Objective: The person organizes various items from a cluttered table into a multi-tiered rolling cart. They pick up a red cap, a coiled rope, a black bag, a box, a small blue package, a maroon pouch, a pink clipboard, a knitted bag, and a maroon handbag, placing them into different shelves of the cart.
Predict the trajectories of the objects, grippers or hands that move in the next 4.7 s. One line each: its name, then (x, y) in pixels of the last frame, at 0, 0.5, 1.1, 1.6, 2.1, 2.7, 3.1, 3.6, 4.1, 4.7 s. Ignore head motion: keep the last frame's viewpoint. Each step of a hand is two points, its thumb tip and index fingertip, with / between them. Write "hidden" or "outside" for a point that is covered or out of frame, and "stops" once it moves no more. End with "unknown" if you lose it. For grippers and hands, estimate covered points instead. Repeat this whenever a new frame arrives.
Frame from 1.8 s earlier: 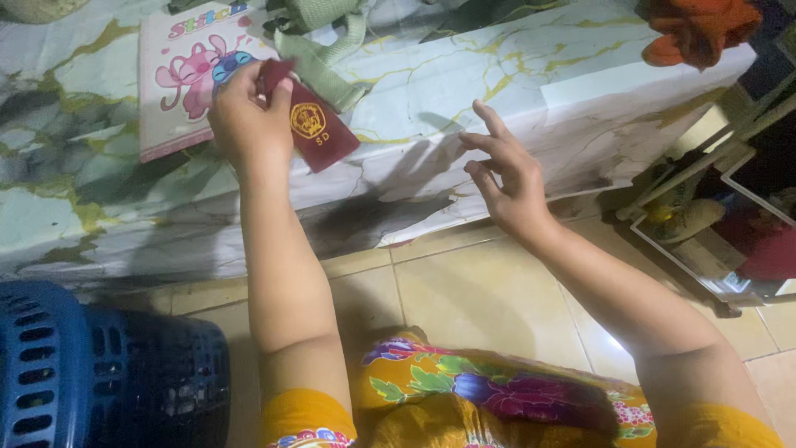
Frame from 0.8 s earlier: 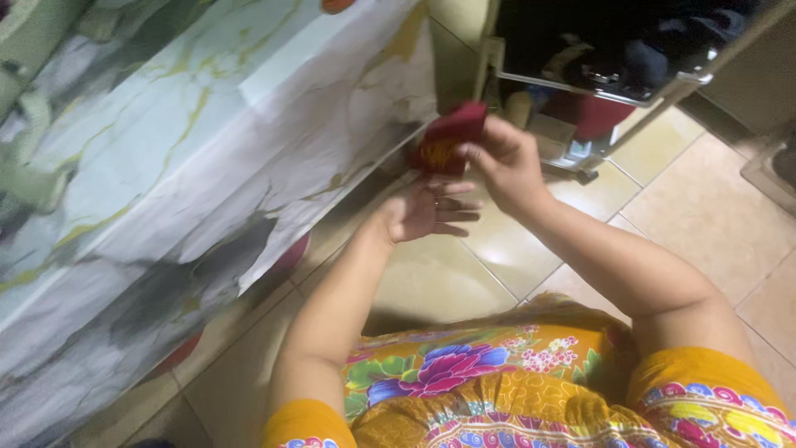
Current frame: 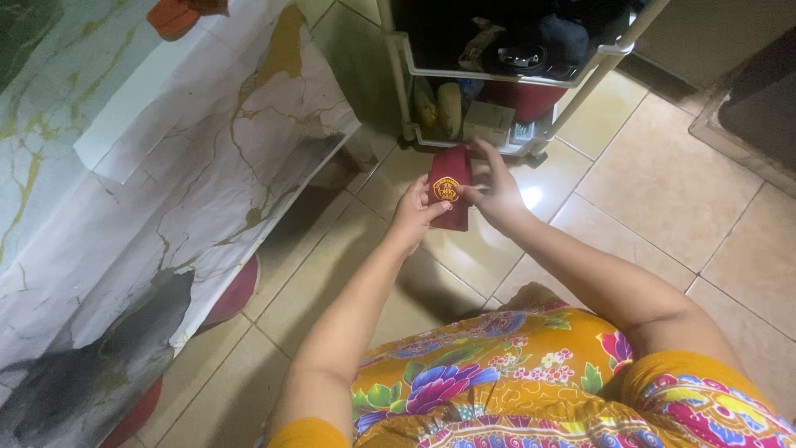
maroon school tie with gold emblem: (449, 188) (451, 188) (527, 110) (489, 92) (489, 92) hidden hidden hidden hidden hidden
orange cloth pouch: (184, 14) (184, 14) (184, 14) (184, 14) (184, 14) outside outside outside outside outside
left hand: (446, 206)/(438, 176) (442, 194)/(433, 163) (428, 209)/(420, 182) (418, 191)/(409, 164) (265, 81)/(241, 47) outside outside unknown
right hand: (457, 191)/(466, 157) (464, 193)/(461, 183) (538, 96)/(516, 93) (475, 137)/(471, 122) (381, 149)/(366, 140) outside outside unknown

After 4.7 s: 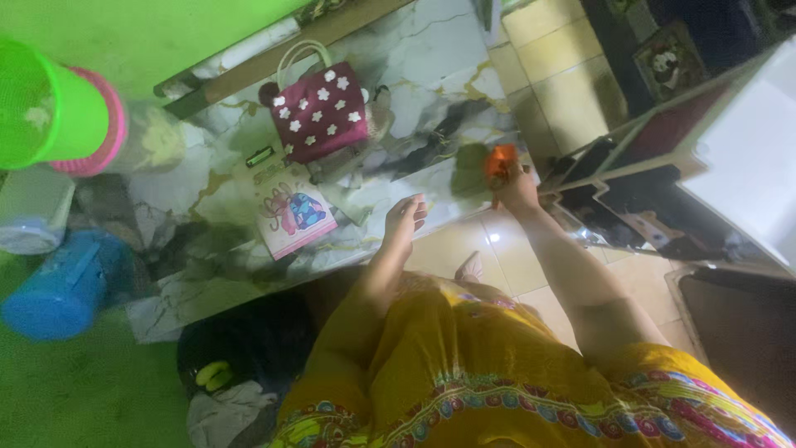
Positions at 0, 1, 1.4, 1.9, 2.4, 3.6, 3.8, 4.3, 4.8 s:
orange cloth pouch: (501, 164) (468, 192) stops
pink Stitch clipboard: (287, 205) (287, 190) (297, 189) (245, 186) (327, 111) outside outside outside outside
left hand: (414, 202)/(421, 199) (288, 208)/(267, 215) (293, 210)/(266, 225) (238, 214)/(225, 217) (283, 155)/(282, 151) outside outside outside outside
right hand: (495, 183)/(507, 168) (346, 200)/(345, 189) (354, 200)/(352, 191) (354, 196)/(353, 187) (419, 173)/(421, 154) outside outside outside outside

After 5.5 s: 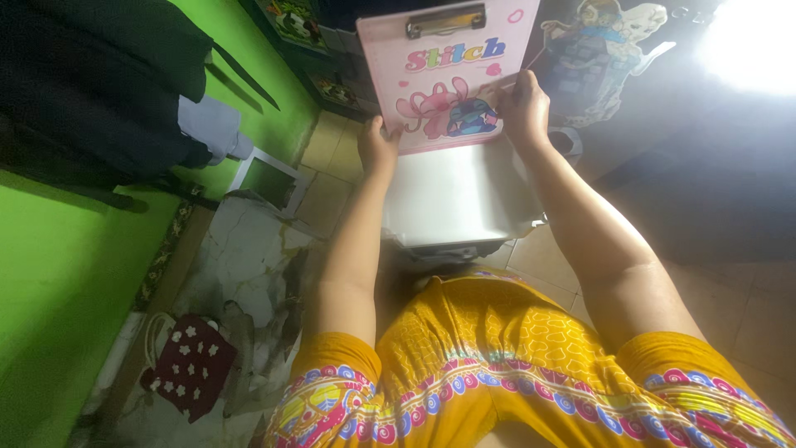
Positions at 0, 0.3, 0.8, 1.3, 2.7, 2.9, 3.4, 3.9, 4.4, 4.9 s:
pink Stitch clipboard: (448, 78) (448, 76) (445, 76) (409, 79) (281, 299) (281, 300) (279, 310) (268, 307) stops
small white plastic hook: hidden hidden hidden hidden hidden hidden (315, 299) (303, 263) (352, 263) (425, 277)
left hand: (400, 129)/(381, 117) (402, 133)/(383, 114) (401, 139)/(382, 117) (352, 135)/(328, 129) (245, 352)/(244, 344) (250, 358)/(248, 350) (262, 352)/(257, 348) (298, 270)/(303, 255) (345, 260)/(354, 254) (421, 260)/(430, 265)
right hand: (501, 92)/(514, 93) (496, 112)/(507, 90) (489, 122)/(499, 93) (462, 116)/(474, 73) (307, 298)/(307, 293) (320, 308)/(323, 304) (320, 296)/(322, 298) (314, 267)/(313, 255) (374, 271)/(371, 260) (432, 283)/(428, 269)

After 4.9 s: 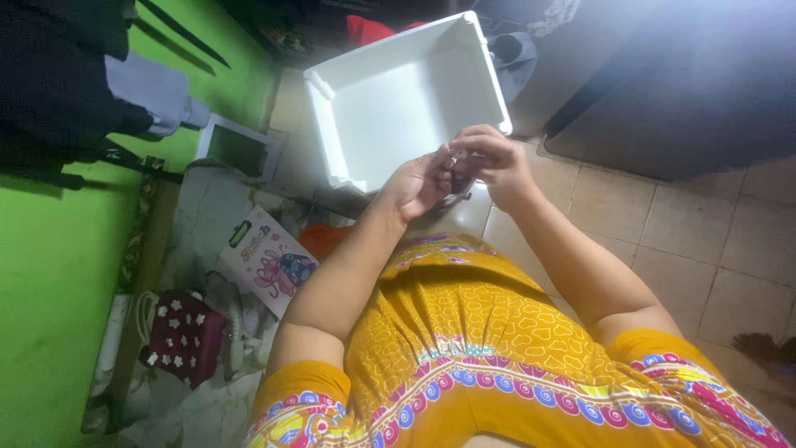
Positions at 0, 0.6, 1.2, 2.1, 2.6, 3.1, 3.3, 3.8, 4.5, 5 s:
small white plastic hook: (453, 161) (544, 96) (532, 97) (516, 97) (525, 92) hidden hidden hidden hidden hidden
left hand: (442, 147)/(452, 154) (481, 143)/(483, 133) (513, 107)/(519, 92) (515, 136)/(516, 92) (487, 143)/(479, 106) (364, 187)/(347, 163) (296, 234)/(278, 215) (192, 345)/(183, 339) (173, 361)/(195, 352) (183, 366)/(191, 360)
right hand: (461, 166)/(455, 150) (544, 101)/(538, 85) (533, 108)/(541, 98) (519, 109)/(516, 99) (539, 102)/(532, 90) (383, 175)/(368, 173) (315, 227)/(300, 226) (202, 323)/(192, 322) (214, 318)/(211, 317) (221, 316)/(220, 311)

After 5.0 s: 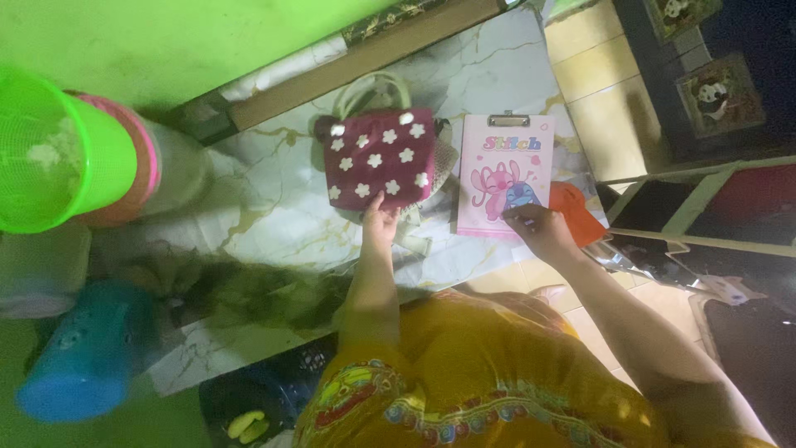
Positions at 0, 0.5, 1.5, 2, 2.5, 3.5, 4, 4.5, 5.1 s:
maroon handbag with white flowers: (379, 158) (471, 172) (493, 202) (497, 198) (619, 269) stops
beige knitted backpack with green straps: (435, 174) (435, 174) (389, 151) (380, 119) (582, 109) outside outside outside outside
left hand: (380, 192)/(378, 190) (437, 209)/(432, 207) (370, 150)/(365, 152) (372, 151)/(356, 137) (571, 152)/(577, 95) outside outside outside outside
right hand: (509, 221)/(507, 213) (516, 177)/(518, 165) (534, 207)/(534, 194) (523, 209)/(532, 186) (648, 207)/(724, 129) outside outside outside outside

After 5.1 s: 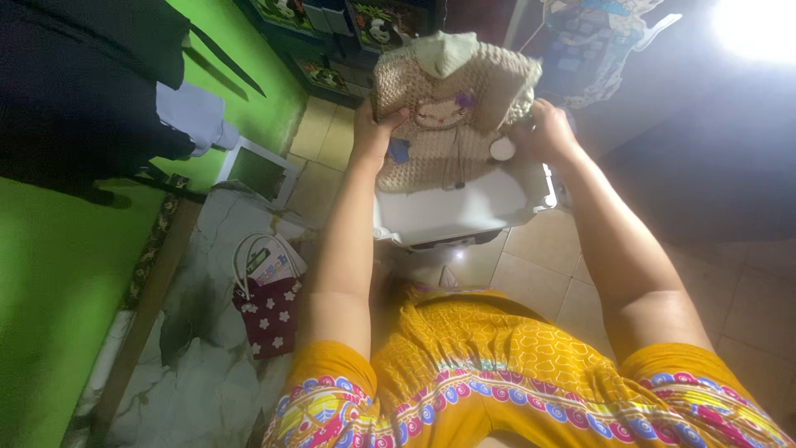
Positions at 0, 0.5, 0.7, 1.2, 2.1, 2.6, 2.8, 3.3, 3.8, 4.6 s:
maroon handbag with white flowers: (269, 315) (269, 315) (269, 315) (269, 315) (269, 315) (225, 320) (235, 314) (233, 314) (176, 334) (382, 234)
left hand: (404, 112)/(391, 95) (410, 110)/(375, 91) (414, 116)/(372, 88) (378, 127)/(334, 97) (251, 301)/(241, 298) (276, 294)/(261, 297) (280, 295)/(267, 300) (270, 292)/(266, 290) (245, 305)/(246, 298) (327, 229)/(291, 183)
right hand: (510, 131)/(519, 115) (512, 132)/(519, 122) (515, 131)/(525, 112) (462, 147)/(459, 126) (287, 298)/(273, 295) (318, 302)/(311, 294) (322, 300)/(315, 292) (310, 301)/(304, 296) (306, 294)/(291, 255) (479, 183)/(462, 164)

